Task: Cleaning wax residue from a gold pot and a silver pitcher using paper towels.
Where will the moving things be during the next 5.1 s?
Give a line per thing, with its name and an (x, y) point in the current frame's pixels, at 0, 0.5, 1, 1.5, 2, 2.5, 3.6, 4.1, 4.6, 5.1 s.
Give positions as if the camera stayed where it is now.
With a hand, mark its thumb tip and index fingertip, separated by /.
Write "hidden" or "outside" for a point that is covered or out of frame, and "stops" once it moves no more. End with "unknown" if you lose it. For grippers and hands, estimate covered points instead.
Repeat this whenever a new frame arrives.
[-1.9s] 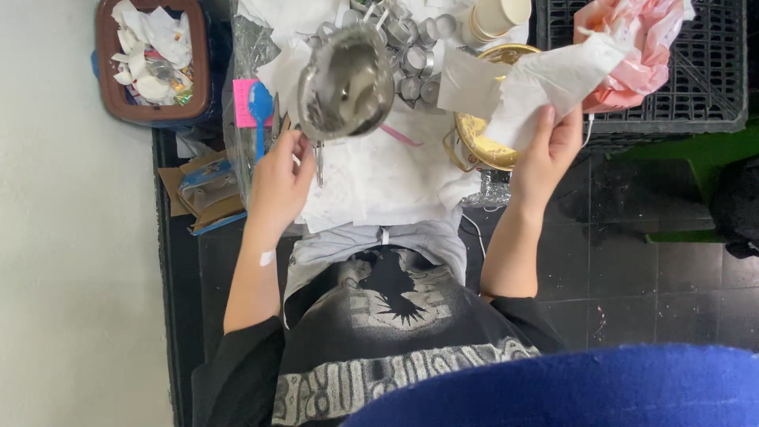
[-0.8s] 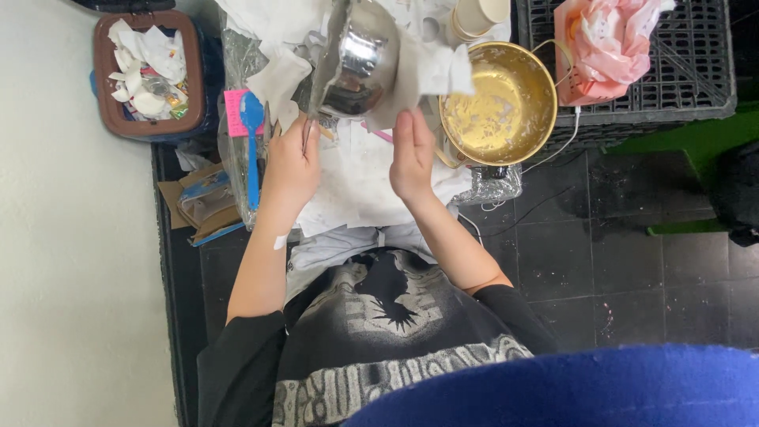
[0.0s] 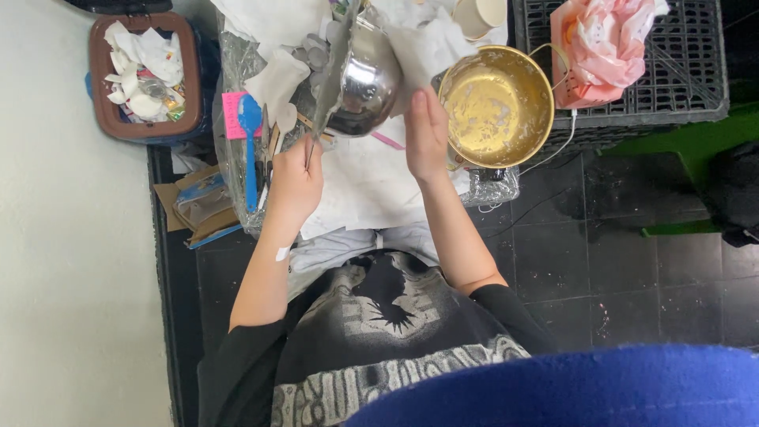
silver metal pitcher: (357, 76) (344, 64) (355, 61) (382, 84) (391, 102) (350, 83) (353, 70) (386, 56) (374, 64) (355, 90)
white paper towel: (427, 53) (401, 106) (408, 116) (448, 48) (459, 86) (461, 91) (444, 83) (422, 103) (436, 103) (444, 72)
left hand: (318, 144)/(320, 148) (313, 131)/(321, 135) (322, 129)/(331, 126) (338, 143)/(340, 158) (342, 159)/(344, 163) (318, 143)/(321, 157) (346, 137)/(337, 166) (360, 123)/(364, 136) (347, 122)/(339, 119) (324, 141)/(321, 146)
right hand: (419, 113)/(407, 117) (369, 132)/(368, 120) (379, 146)/(371, 140) (438, 94)/(424, 85) (458, 108)/(443, 77) (490, 97)/(475, 72) (419, 104)/(411, 93) (403, 119)/(394, 102) (409, 123)/(399, 106) (444, 99)/(442, 82)

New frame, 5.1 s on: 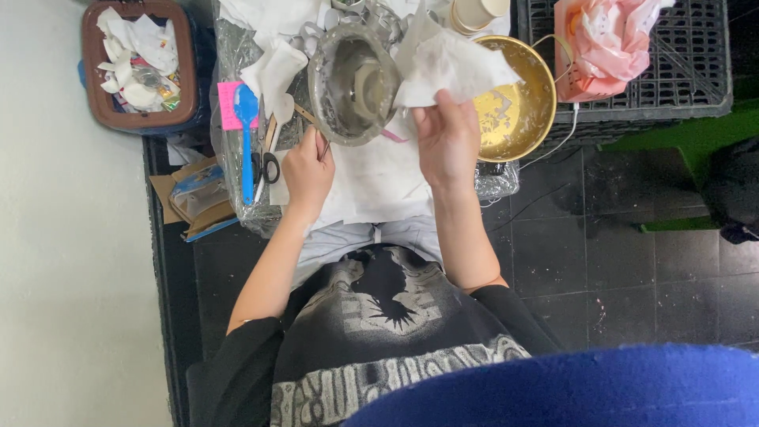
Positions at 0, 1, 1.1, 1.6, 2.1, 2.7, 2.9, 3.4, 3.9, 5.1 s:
silver metal pitcher: (353, 83) (351, 83) (356, 86) (333, 75) (345, 79) (355, 96) (349, 92) (343, 79) (341, 83) outside
white paper towel: (446, 66) (440, 65) (473, 30) (415, 103) (391, 147) (408, 44) (427, 42) (423, 77) hidden (532, 135)
left hand: (321, 134)/(318, 140) (324, 143)/(328, 148) (329, 145)/(335, 152) (327, 141)/(334, 168) (334, 146)/(340, 172) (331, 157)/(333, 158) (331, 154)/(330, 162) (327, 148)/(328, 157) (320, 148)/(319, 155) outside/(223, 7)
right hand: (445, 94)/(443, 77) (445, 81)/(474, 44) (445, 73)/(451, 50) (373, 145)/(367, 127) (367, 159)/(361, 141) (422, 75)/(406, 56) (403, 103)/(395, 81) (393, 123)/(384, 107) (380, 97)/(360, 84) (566, 151)/(558, 119)

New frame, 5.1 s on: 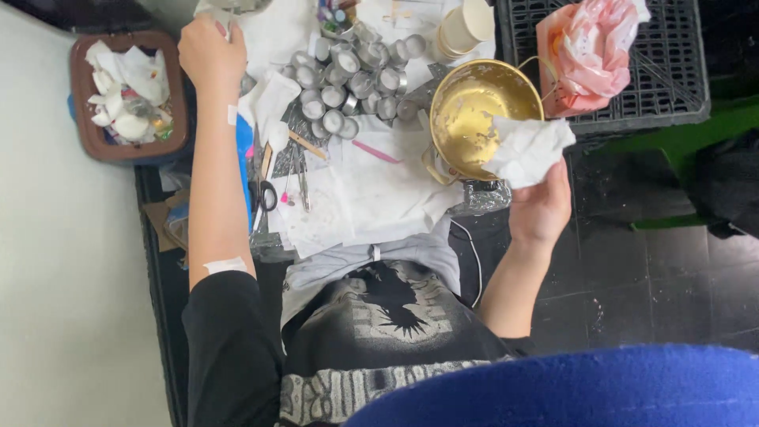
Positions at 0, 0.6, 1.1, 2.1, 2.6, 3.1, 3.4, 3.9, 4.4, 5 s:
silver metal pitcher: (237, 4) (260, 3) (260, 3) (260, 3) (260, 3) (260, 3) (260, 3) hidden hidden hidden
white paper towel: (528, 149) (552, 187) (549, 198) (522, 199) hidden hidden hidden hidden hidden hidden
gold pot with two handles: (486, 120) (486, 120) (486, 120) (466, 105) (450, 127) (427, 127) (429, 117) (438, 143) (427, 123) (439, 152)
left hand: (235, 24)/(221, 39) (263, 39)/(231, 18) (434, 188)/(438, 181) (381, 117)/(392, 130) (333, 138)/(346, 157) (307, 140)/(322, 159) (313, 140)/(329, 157) (316, 149)/(330, 167) (309, 139)/(325, 154) (323, 153)/(335, 171)
right hand: (562, 163)/(551, 132) (580, 199)/(572, 174) (580, 212)/(571, 185) (554, 209)/(543, 188) (488, 152)/(458, 130) (487, 145)/(465, 117) (463, 162)/(442, 144) (441, 164)/(421, 148) (430, 174)/(409, 158) (458, 152)/(437, 132)

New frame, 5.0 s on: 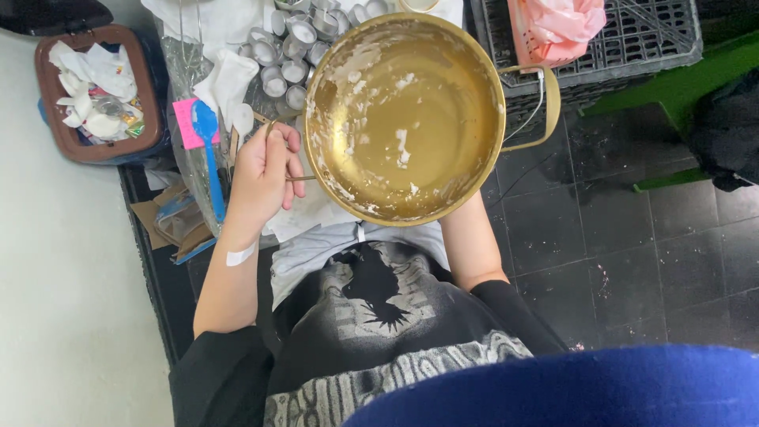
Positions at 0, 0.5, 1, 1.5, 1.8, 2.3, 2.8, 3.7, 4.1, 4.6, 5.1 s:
white paper towel: hidden hidden (452, 101) (527, 99) (510, 82) (504, 76) (483, 104) (497, 98) (472, 92) (447, 121) (486, 110)
gold pot with two handles: (404, 119) (389, 113) (356, 120) (284, 137) (296, 139) (300, 142) (302, 142) (306, 135) (314, 122) (305, 114) (294, 160)
left hand: (278, 132)/(295, 150) (263, 122)/(284, 141) (236, 136)/(257, 153) (178, 190)/(206, 198) (189, 191)/(215, 197) (196, 192)/(221, 200) (198, 190)/(223, 200) (203, 188)/(228, 195) (209, 177)/(235, 186) (207, 174)/(232, 183) (207, 209)/(229, 216)
right hand: (428, 117)/(404, 97) (401, 131)/(376, 117) (449, 128)/(427, 112) (546, 104)/(544, 89) (500, 94)/(496, 82) (483, 100)/(482, 97) (478, 119)/(472, 116) (510, 111)/(516, 97) (472, 118)/(473, 110) (479, 121)/(481, 117) (508, 132)/(521, 116)

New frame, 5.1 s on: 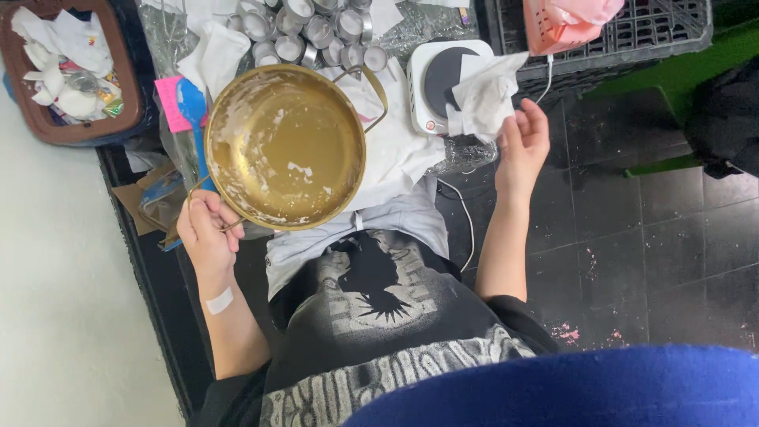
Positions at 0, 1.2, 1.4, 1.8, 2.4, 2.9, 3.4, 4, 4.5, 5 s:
white paper towel: (486, 95) hidden hidden hidden hidden (432, 93) (439, 84) (467, 112) (488, 133) (595, 136)
gold pot with two handles: (285, 147) (416, 128) (408, 122) (403, 127) (388, 155) (279, 136) outside outside (435, 9) outside
left hand: (193, 198)/(217, 205) (292, 135)/(310, 155) (284, 135)/(301, 155) (277, 134)/(292, 156) (265, 148)/(281, 169) (123, 59)/(140, 99) outside/(170, 14) (363, 81)/(366, 79) (392, 122)/(394, 112) (415, 31)/outside
right hand: (508, 119)/(522, 103) (468, 109)/(442, 89) (455, 109)/(433, 89) (442, 129)/(428, 111) (422, 116)/(414, 95) (458, 87)/(446, 73) (463, 32)/(469, 35) (396, 79)/(400, 73) (494, 88)/(496, 74) (629, 89)/(651, 76)

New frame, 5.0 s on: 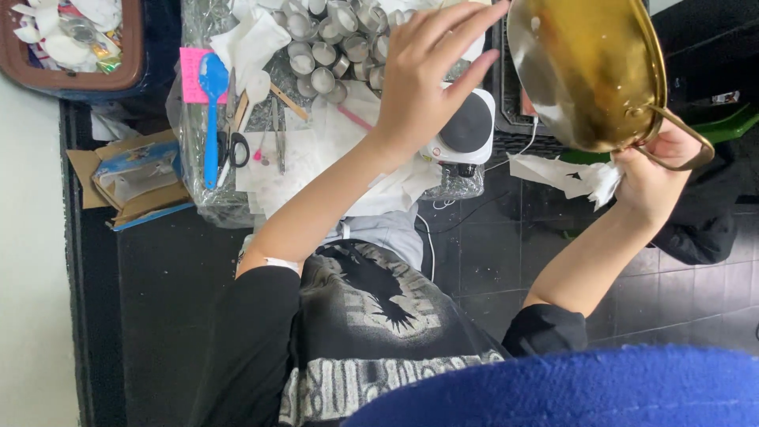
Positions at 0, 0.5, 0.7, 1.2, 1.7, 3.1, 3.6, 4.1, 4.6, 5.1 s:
white paper towel: (584, 179) (568, 185) (566, 185) (545, 186) (539, 186) (524, 178) (521, 182) (508, 180) (498, 184) (507, 184)
gold pot with two handles: (586, 66) (556, 72) (550, 73) (530, 70) (525, 74) (512, 67) (504, 74) (493, 72) (489, 82) (504, 78)
left hand: (488, 52)/(494, 8) (504, 49)/(502, 33) (499, 48)/(503, 29) (479, 58)/(484, 40) (476, 53)/(476, 35) (468, 65)/(464, 57) (453, 75)/(445, 67) (458, 92)/(447, 89) (458, 61)/(448, 47) (425, 60)/(423, 42)
right hand: (616, 147)/(632, 140) (591, 156)/(604, 140) (583, 155)/(594, 145) (557, 156)/(569, 142) (557, 157)/(567, 144) (551, 147)/(559, 131) (547, 152)/(554, 143) (530, 148)/(541, 135) (502, 160)/(507, 150) (506, 162)/(511, 154)

